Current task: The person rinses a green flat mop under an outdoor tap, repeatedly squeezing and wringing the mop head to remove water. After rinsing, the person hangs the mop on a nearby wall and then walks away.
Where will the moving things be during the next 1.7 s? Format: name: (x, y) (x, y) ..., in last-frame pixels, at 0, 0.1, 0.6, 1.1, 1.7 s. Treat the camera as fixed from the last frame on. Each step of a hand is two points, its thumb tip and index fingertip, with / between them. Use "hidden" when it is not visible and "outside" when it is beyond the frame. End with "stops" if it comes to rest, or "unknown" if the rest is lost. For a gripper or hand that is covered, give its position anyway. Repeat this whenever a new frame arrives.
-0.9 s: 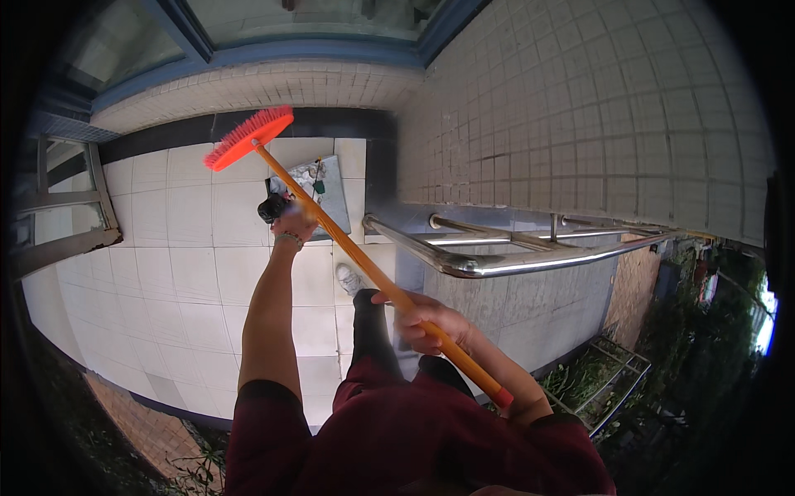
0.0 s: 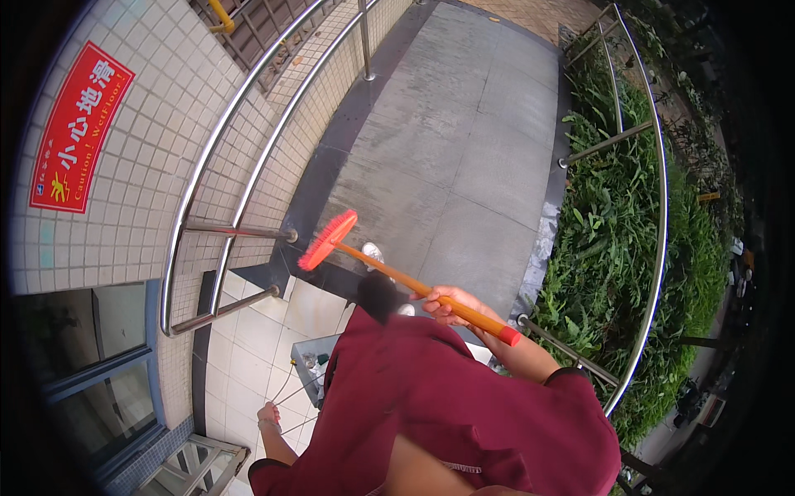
orange broom with red bristles: (391, 274) (432, 226) (558, 168) (550, 74) outside
metal dustpan with trash: (314, 368) (320, 348) (379, 171) (447, 46) (463, 12)
left hand: (270, 402)/(272, 406) (278, 386)/(280, 390) (365, 204)/(356, 212) (413, 51)/(409, 53) (446, 8)/(445, 8)
right hand: (430, 295)/(411, 298) (458, 256)/(443, 254) (544, 187)/(542, 189) (549, 75)/(554, 78) (537, 2)/(535, 3)

